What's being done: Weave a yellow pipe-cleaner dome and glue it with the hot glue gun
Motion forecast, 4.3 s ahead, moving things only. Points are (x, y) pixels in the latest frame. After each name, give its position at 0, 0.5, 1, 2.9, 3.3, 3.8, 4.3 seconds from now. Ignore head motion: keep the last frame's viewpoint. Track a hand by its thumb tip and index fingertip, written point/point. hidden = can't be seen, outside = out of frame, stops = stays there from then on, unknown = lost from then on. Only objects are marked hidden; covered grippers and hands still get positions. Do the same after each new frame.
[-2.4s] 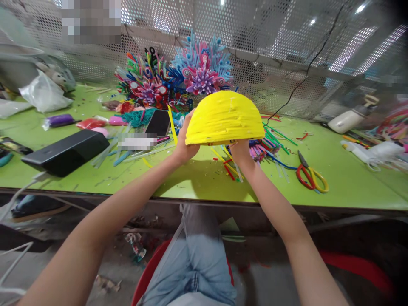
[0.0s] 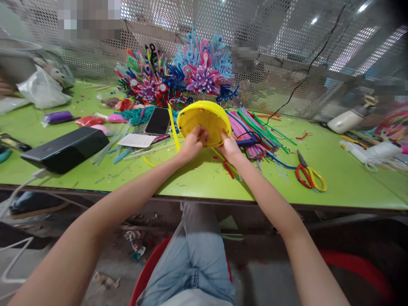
yellow pipe-cleaner dome: (204, 122) (229, 109) hidden (193, 131) (195, 128) (190, 115) (202, 125)
left hand: (208, 132)/(206, 135) (195, 124)/(199, 120) (195, 127)/(191, 115) (175, 108)/(193, 118) unknown

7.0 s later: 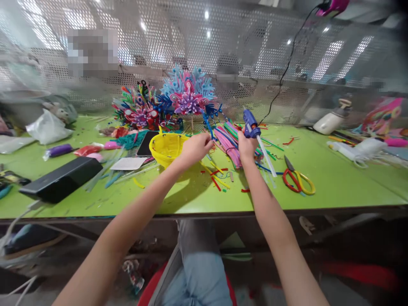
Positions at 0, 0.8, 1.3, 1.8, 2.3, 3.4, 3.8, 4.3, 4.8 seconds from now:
yellow pipe-cleaner dome: (170, 149) (174, 153) (154, 168) (159, 170) stops
blue hot glue gun: hidden (222, 135) (191, 156) (193, 163) (195, 166) (200, 164) (200, 165) (202, 167) (203, 169)
left hand: (213, 142)/(207, 148) (161, 147)/(172, 132) (158, 144)/(172, 142) (168, 143)/(181, 141) (171, 144)/(182, 146) (172, 145)/(179, 152) stops

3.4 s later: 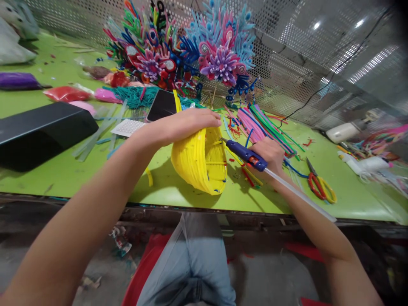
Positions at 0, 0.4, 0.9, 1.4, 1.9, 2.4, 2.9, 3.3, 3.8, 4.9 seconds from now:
blue hot glue gun: (246, 156) (246, 156) (247, 159) (248, 162) (250, 168) (251, 172) (253, 179) (254, 178) (260, 179) (257, 184)
right hand: (247, 151)/(248, 156) (247, 153)/(249, 156) (246, 156)/(249, 159) (245, 158)/(250, 162) (249, 160)/(252, 167) (250, 164)/(255, 172) (252, 169)/(258, 178) (253, 173)/(260, 180) (255, 181)/(252, 176) (250, 183)/(259, 184)

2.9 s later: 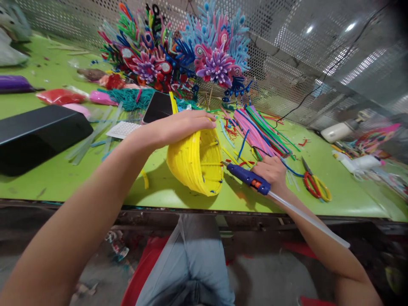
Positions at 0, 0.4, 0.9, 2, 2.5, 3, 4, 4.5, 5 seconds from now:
yellow pipe-cleaner dome: (195, 160) (195, 159) (195, 159) (195, 160) (195, 160) (195, 160) (174, 75) (180, 86) (184, 94)
blue hot glue gun: (248, 178) (249, 178) (253, 178) (251, 184) (253, 187) (255, 189) (245, 158) (251, 161) (251, 161)
long yellow pipe cleaner: hidden hidden hidden hidden hidden hidden (195, 145) (193, 143) (219, 125)
left hand: (213, 122)/(216, 131) (213, 122)/(217, 127) (211, 122)/(217, 127) (213, 123)/(216, 130) (214, 123)/(219, 128) (213, 123)/(217, 127) (145, 84)/(139, 49) unknown
right hand: (248, 169)/(255, 178) (249, 173)/(256, 180) (251, 181)/(249, 176) (247, 183)/(255, 184) (244, 189)/(259, 190) (246, 189)/(261, 193) (254, 162)/(243, 150) (180, 118)/(183, 121) (208, 91)/(208, 97)

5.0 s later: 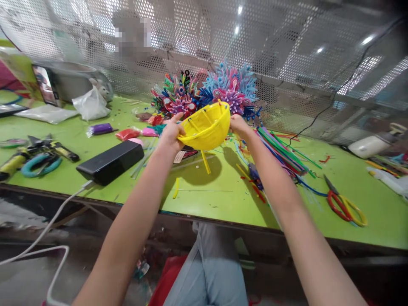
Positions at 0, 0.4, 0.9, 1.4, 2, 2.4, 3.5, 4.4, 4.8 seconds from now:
yellow pipe-cleaner dome: (205, 127) (213, 181) (210, 180) (222, 180) (222, 182) (221, 184) stops
long yellow pipe cleaner: (232, 148) (262, 126) (244, 150) (264, 156) (266, 159) (265, 156) (261, 153) (269, 151) (267, 152)
left hand: (190, 131)/(184, 113) (212, 151)/(223, 146) (203, 153)/(213, 153) (203, 159)/(210, 155) (206, 156)/(208, 159) (212, 156)/(204, 161) (210, 160)/(208, 162) (218, 158)/(212, 162) (216, 158)/(212, 160)
right hand: (223, 122)/(223, 125) (268, 132)/(265, 135) (256, 153)/(252, 157) (224, 150)/(228, 153) (223, 154)/(225, 157) (224, 155)/(226, 158) (223, 157)/(223, 156) (225, 154)/(222, 153) (224, 155)/(221, 151)

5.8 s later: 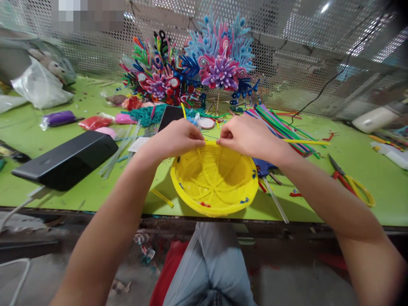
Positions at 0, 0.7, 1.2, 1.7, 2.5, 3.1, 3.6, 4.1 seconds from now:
yellow pipe-cleaner dome: (214, 178) (220, 179) (217, 179) (220, 178) (221, 184) (221, 180) (230, 179) (228, 180)
long yellow pipe cleaner: (284, 141) (279, 141) (288, 132) (279, 139) (281, 141) (288, 141) (278, 141) (296, 134)
right hand: (220, 141)/(223, 143) (214, 138)/(217, 139) (224, 138)/(227, 139) (223, 137)/(223, 137) (216, 138)/(218, 140) (221, 141)/(222, 140) (220, 141)/(219, 134) (224, 139)/(225, 139)

